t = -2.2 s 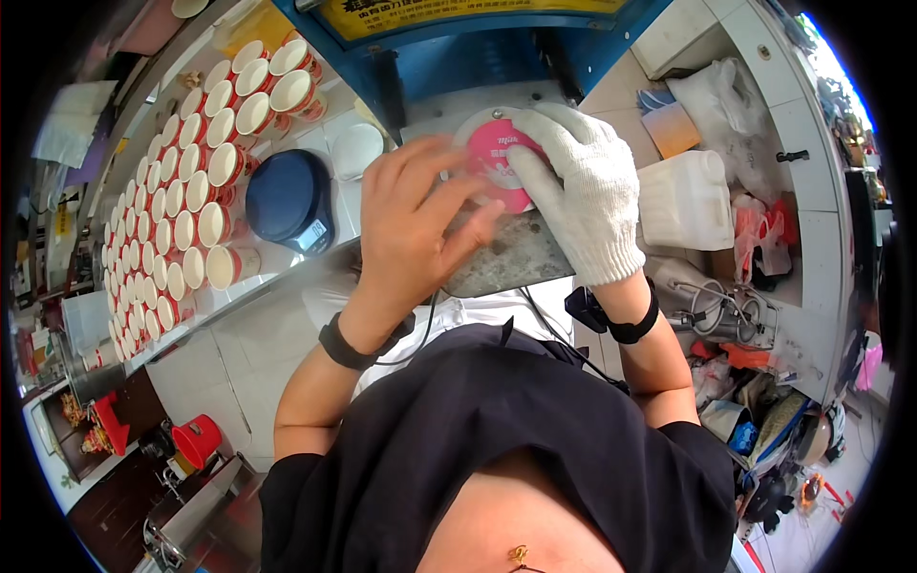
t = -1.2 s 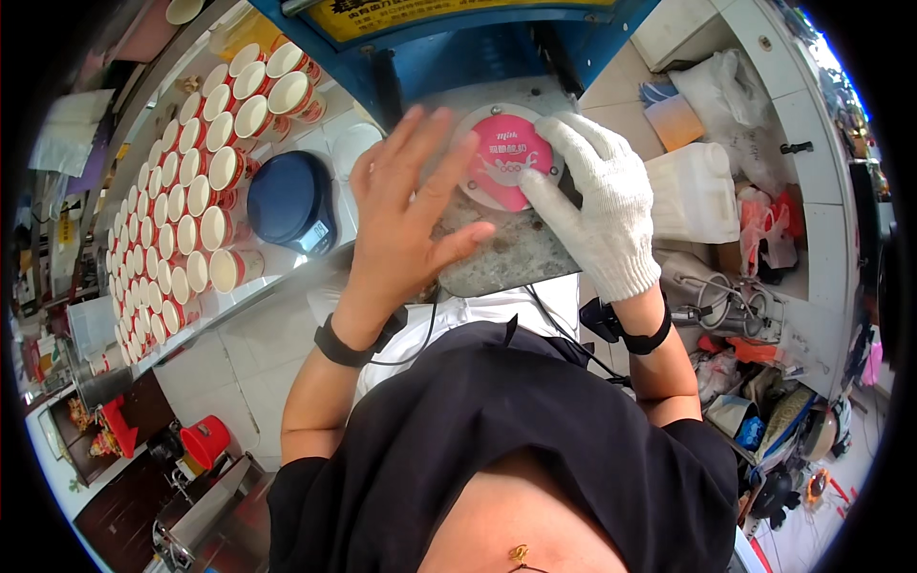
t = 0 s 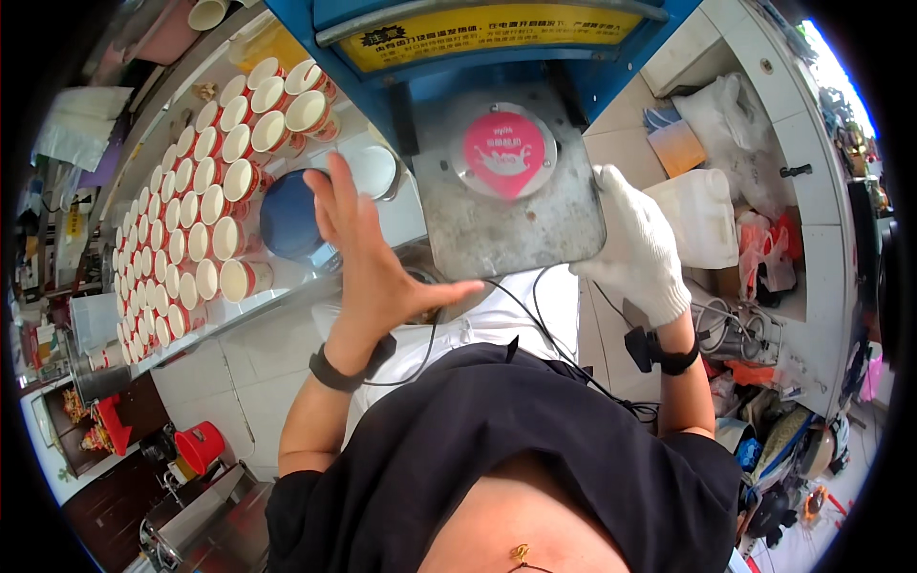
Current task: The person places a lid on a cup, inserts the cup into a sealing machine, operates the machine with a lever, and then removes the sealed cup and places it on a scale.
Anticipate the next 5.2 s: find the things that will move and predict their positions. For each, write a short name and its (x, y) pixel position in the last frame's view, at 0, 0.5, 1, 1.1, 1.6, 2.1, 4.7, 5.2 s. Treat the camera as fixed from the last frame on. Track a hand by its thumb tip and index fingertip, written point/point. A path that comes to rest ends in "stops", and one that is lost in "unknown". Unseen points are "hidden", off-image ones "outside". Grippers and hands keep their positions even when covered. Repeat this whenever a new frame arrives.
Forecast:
sliding metal tray: (512, 212) (490, 122) (482, 109) (490, 108) hidden hidden (480, 110) (488, 110)
left hand: (483, 285)/(361, 180) (454, 172)/(315, 90) (445, 147)/(332, 87) (445, 149)/(313, 106) unknown
right hand: (587, 267)/(605, 172) (547, 157)/(571, 94) (543, 135)/(568, 99) (571, 111)/(589, 81) unknown

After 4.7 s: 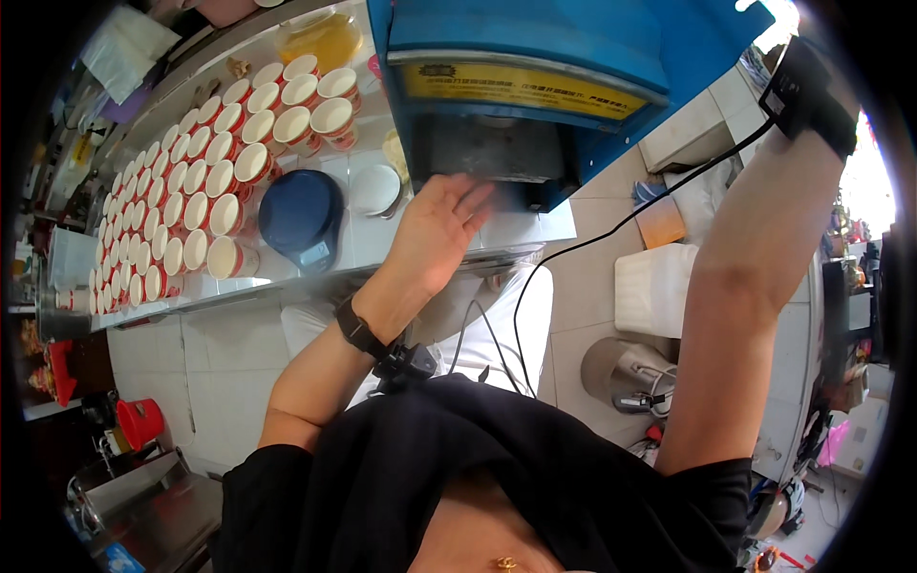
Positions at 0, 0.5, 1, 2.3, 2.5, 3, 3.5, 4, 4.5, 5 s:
cup with pink foil lid: hidden (498, 113) (498, 113) (506, 216) (501, 219) (504, 201) (402, 183) (395, 298) (435, 394) (328, 61)
sliding metal tray: (491, 152) (499, 152) (507, 263) (497, 256) stops
left hand: (451, 179)/(465, 175) (444, 153)/(479, 169) (425, 233)/(486, 263) (467, 220)/(490, 231) (460, 194)/(483, 208) (454, 180)/(500, 199) (439, 259)/(399, 175) (447, 372)/(445, 260) (471, 398)/(505, 312) (341, 67)/(356, 59)

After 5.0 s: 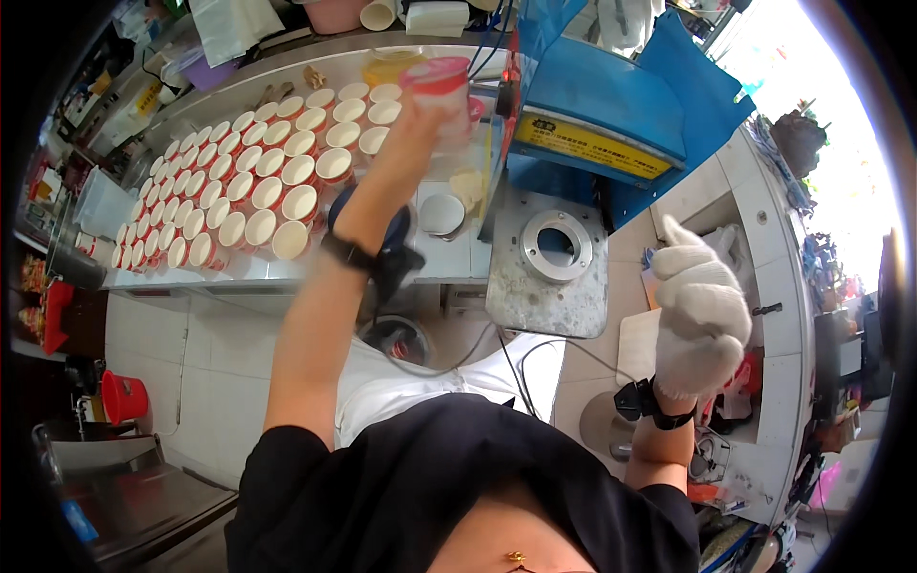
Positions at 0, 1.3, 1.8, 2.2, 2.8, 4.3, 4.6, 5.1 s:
cup with pink foil lid: (437, 95) (460, 85) stops
red and white paper cup: hidden (425, 101) (364, 177) (353, 199) (352, 199) (333, 208) stops
red and white paper cup: (291, 241) (291, 241) (291, 241) (291, 241) (291, 241) (316, 249) (314, 240) (303, 226)
clear plastic spoon: hidden hidden hidden hidden hidden (326, 247) (334, 239) (357, 181)
left hand: (445, 103)/(450, 99) (434, 107)/(412, 85) (370, 185)/(353, 137) (370, 212)/(337, 143) (364, 212)/(327, 152) (331, 268)/(289, 244) (335, 259)/(291, 237) (327, 241)/(286, 225)
right hand: (735, 359)/(674, 309) (625, 330)/(618, 306) (570, 372)/(560, 349) (535, 384)/(524, 363) (512, 380)/(499, 357) (338, 235)/(338, 234) (367, 222)/(360, 222) (389, 178)/(390, 171)

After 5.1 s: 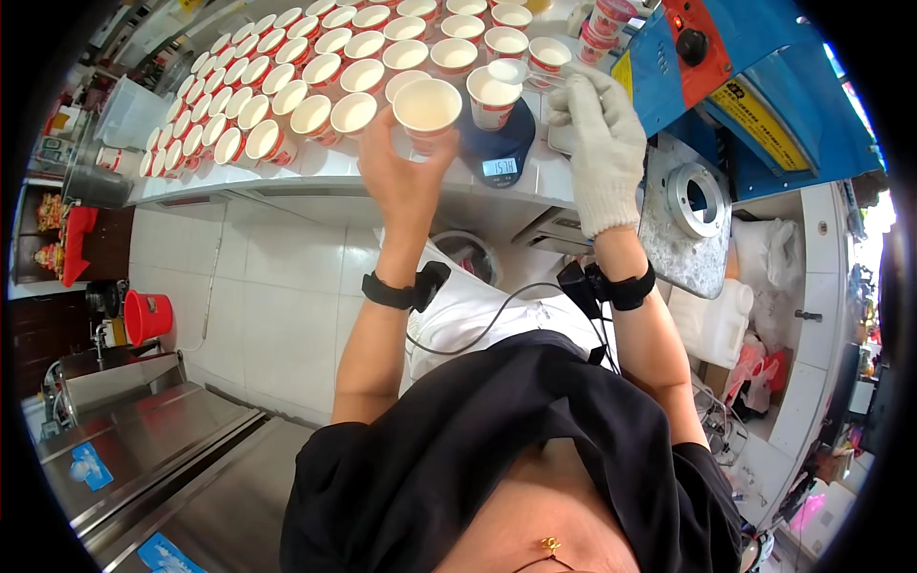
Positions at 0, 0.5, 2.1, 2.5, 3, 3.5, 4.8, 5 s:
red and white paper cup: (493, 96) (493, 96) (485, 89) (623, 86) (680, 179) (670, 184) (670, 184) hidden
red and white paper cup: (427, 112) (425, 115) (393, 137) stops
left hand: (454, 134)/(403, 108) (452, 139)/(403, 116) (509, 109)/(479, 72) (649, 127)/(650, 61) (700, 210)/(712, 168) (540, 154)/(549, 138) (664, 261)/(689, 213) (668, 257)/(686, 206)
right hand: (574, 81)/(563, 73) (565, 82)/(557, 72) (606, 258)/(595, 229) (737, 287)/(731, 257) (752, 309)/(750, 283) (759, 306)/(753, 282) (703, 221)/(712, 200) (707, 217)/(718, 199)

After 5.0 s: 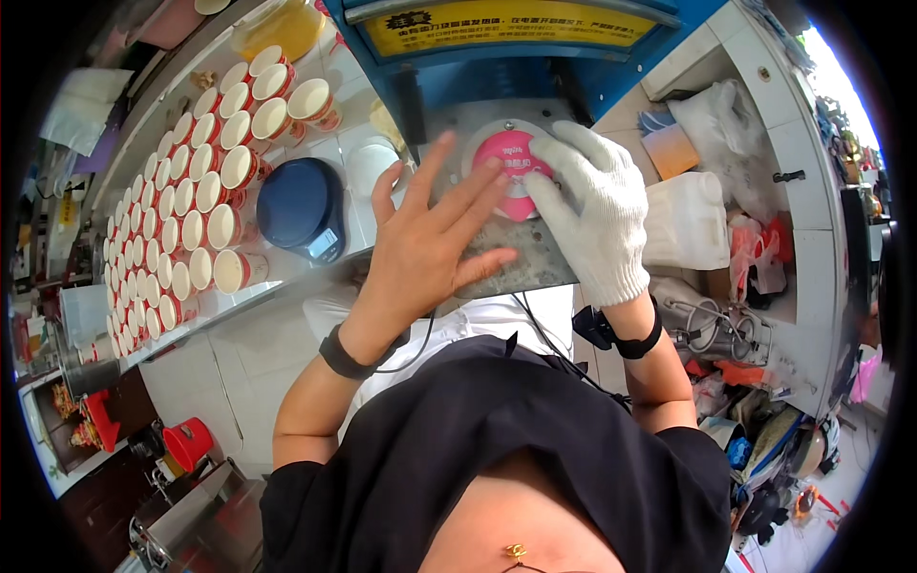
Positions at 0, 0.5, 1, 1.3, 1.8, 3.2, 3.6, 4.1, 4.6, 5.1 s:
left hand: (511, 255)/(505, 182) (512, 253)/(498, 184) (521, 252)/(504, 177) (516, 261)/(513, 181) (481, 267)/(452, 160) (491, 259)/(453, 189) unknown
right hand: (542, 178)/(545, 146) (540, 183)/(540, 154) (540, 180)/(538, 153) (541, 181)/(539, 154) (544, 178)/(545, 147) (607, 158)/(592, 133) (605, 159)/(591, 134) (574, 164)/(568, 144) (566, 167)/(560, 151) (567, 173)/(560, 155)

